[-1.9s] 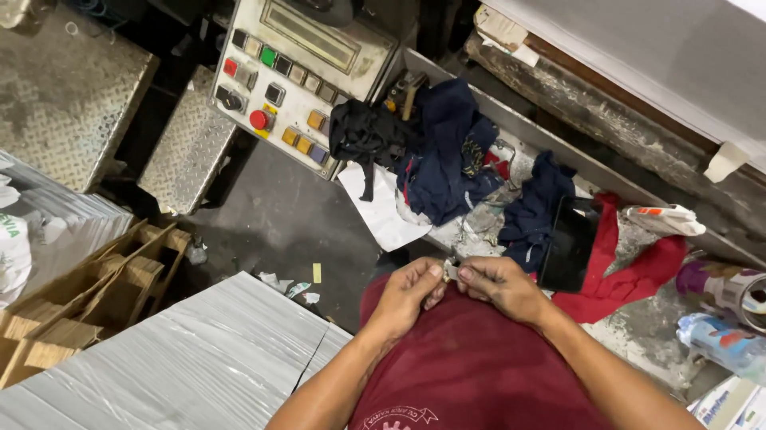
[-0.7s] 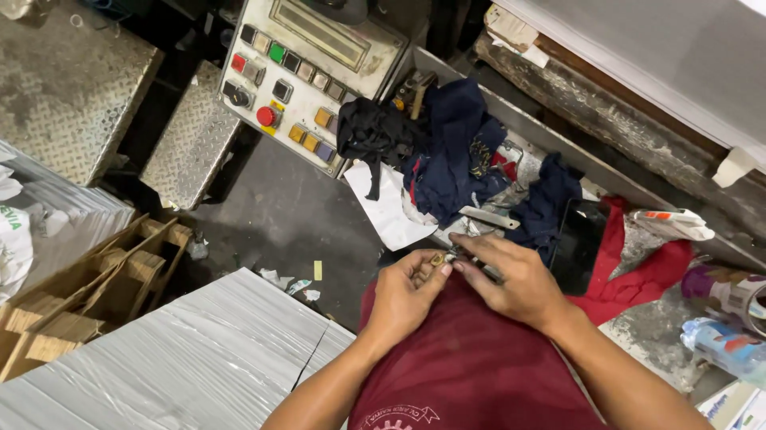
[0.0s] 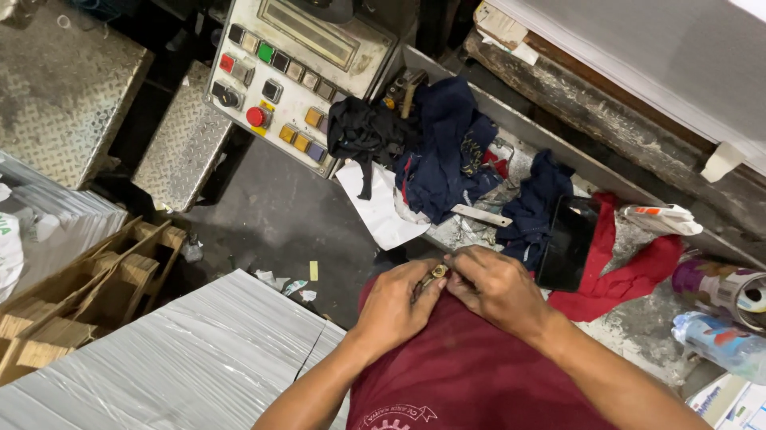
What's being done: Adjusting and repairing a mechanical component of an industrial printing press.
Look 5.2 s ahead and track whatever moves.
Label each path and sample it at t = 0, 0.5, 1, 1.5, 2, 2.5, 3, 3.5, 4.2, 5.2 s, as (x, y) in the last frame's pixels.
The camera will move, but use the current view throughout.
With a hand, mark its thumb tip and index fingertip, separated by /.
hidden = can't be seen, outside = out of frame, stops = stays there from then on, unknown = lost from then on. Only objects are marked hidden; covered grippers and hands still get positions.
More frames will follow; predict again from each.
small brass and steel machine part: (438, 272) (447, 259) (437, 251) (430, 252) (436, 254) (442, 252) (447, 262) (450, 257) (440, 250) (446, 255)
flat metal strip with a hole: (481, 215) (481, 215) (466, 235) (450, 255) (450, 262) (457, 256) (464, 264) (463, 262) hidden (471, 253)
small dark hand tool: (461, 275) (473, 249) hidden hidden hidden hidden hidden hidden hidden hidden
left hand: (439, 282)/(438, 264) (438, 264)/(442, 256) (430, 261)/(445, 248) (417, 248)/(438, 233) (426, 256)/(444, 244) (428, 249)/(446, 249) (438, 263)/(447, 263) (441, 254)/(451, 258) (440, 263)/(446, 261) (454, 260)/(451, 250)
right hand: (451, 281)/(454, 263) (460, 255)/(455, 238) (485, 230)/(472, 207) (463, 258)/(452, 252) (459, 263)/(454, 273) (460, 258)/(450, 259) (470, 262)/(467, 272) (467, 264)/(466, 280) (489, 249)/(481, 261) (489, 251)/(481, 263)

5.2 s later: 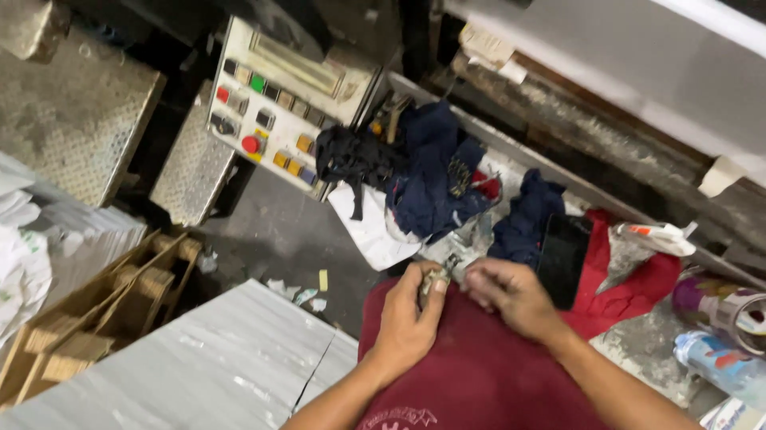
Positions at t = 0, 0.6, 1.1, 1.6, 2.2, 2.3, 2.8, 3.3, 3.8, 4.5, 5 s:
small brass and steel machine part: (433, 278) (438, 281) (424, 273) (435, 276) (438, 274) (439, 279) (436, 277) (444, 277) (436, 279) (408, 241) (358, 237)
flat metal strip with a hole: (462, 274) (461, 276) (466, 253) (471, 231) stops
small dark hand tool: hidden hidden hidden (470, 283) (477, 280) (480, 277) (476, 283) (483, 277) (467, 278) (430, 267) (399, 257)
left hand: (440, 284)/(438, 273) (446, 287)/(444, 274) (431, 274)/(430, 263) (440, 282)/(434, 271) (444, 283)/(437, 274) (445, 283)/(439, 273) (444, 281)/(440, 274) (442, 284)/(446, 272) (429, 280)/(446, 273) (404, 249)/(410, 235) (361, 251)/(363, 232)
right hand: (480, 271)/(472, 283) (482, 265)/(471, 277) (473, 255)/(454, 226) (448, 285)/(442, 257) (456, 274)/(449, 257) (461, 272)/(450, 258) (456, 283)/(445, 257) (462, 284)/(454, 264) (475, 282)/(460, 269) (481, 212)/(490, 187) (374, 253)/(371, 223)

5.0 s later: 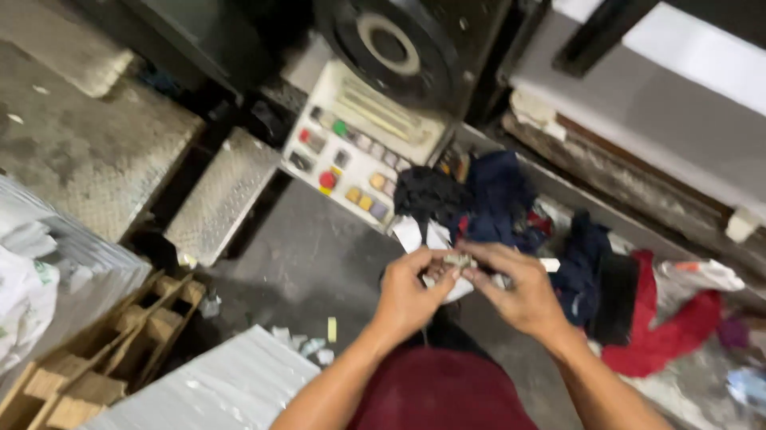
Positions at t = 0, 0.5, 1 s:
small brass and steel machine part: (452, 260) (312, 230) (190, 158)
left hand: (457, 273)/(456, 256) (289, 230)/(301, 222) (175, 153)/(180, 147)
right hand: (469, 275)/(466, 247) (326, 233)/(322, 224) (197, 169)/(199, 149)

